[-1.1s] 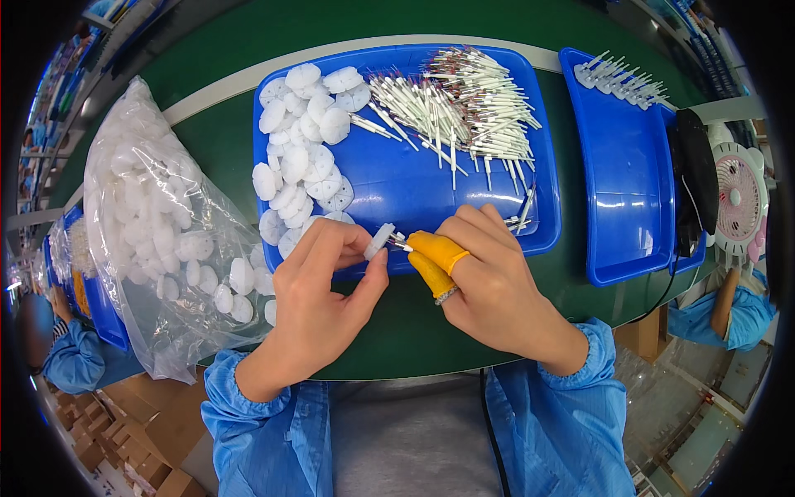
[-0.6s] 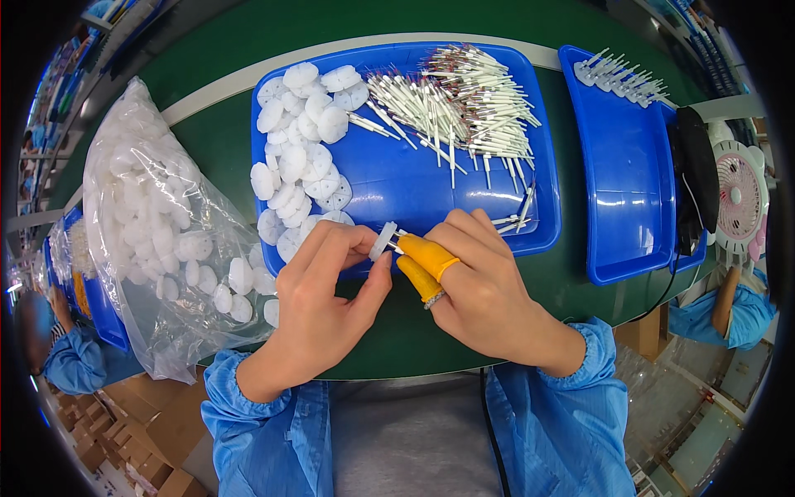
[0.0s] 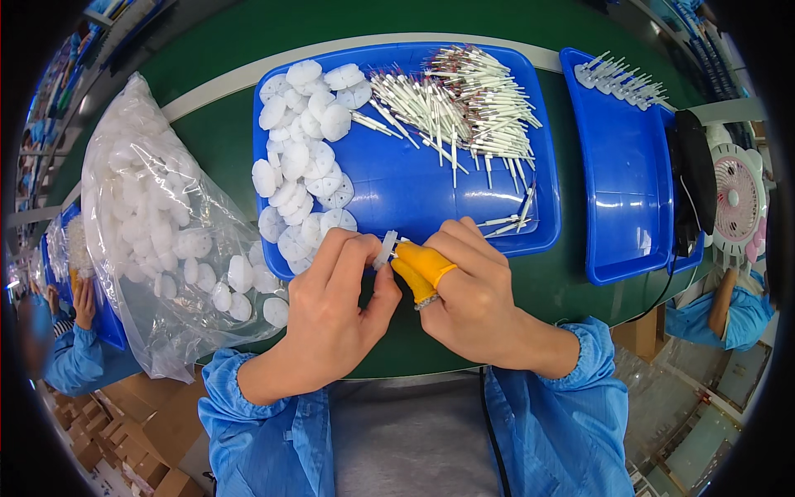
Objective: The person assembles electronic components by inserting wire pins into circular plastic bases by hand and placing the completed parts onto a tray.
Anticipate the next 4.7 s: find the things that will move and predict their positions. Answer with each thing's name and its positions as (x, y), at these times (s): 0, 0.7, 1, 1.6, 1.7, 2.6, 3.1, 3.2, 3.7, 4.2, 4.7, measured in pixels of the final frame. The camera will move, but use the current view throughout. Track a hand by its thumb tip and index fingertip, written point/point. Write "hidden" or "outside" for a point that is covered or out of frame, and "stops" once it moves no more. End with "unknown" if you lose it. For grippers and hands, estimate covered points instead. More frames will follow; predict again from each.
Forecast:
round white plastic base with pins: (386, 250) (377, 240) (378, 243) (382, 245) (382, 247) (372, 231) (378, 238) (378, 240) (374, 238) (380, 236) (382, 250)
white-sleeved wire pin: (395, 256) (412, 276) (407, 281) hidden hidden (405, 264) (408, 281) (411, 278) (412, 263) hidden hidden
white-sleeved wire pin: hidden (443, 210) (404, 255) (400, 251) (398, 253) (397, 274) (393, 290) (397, 288) (402, 279) (397, 258) hidden
white-sleeved wire pin: hidden hidden hidden hidden hidden (491, 139) (399, 256) (401, 251) (407, 245) (397, 242) (394, 253)
left hand: (383, 269)/(380, 250) (377, 252)/(376, 234) (380, 251)/(377, 230) (385, 257)/(375, 240) (382, 260)/(376, 242) (364, 243)/(363, 228) (376, 249)/(372, 230) (377, 250)/(373, 232) (375, 248)/(369, 234) (381, 252)/(369, 238) (374, 268)/(372, 250)
right hand: (420, 293)/(415, 273) (469, 234)/(459, 213) (448, 282)/(421, 259) (438, 286)/(412, 253) (430, 283)/(407, 253) (512, 159)/(505, 148) (445, 288)/(415, 257) (448, 284)/(421, 254) (448, 281)/(424, 247) (434, 281)/(416, 253) (421, 279)/(403, 254)

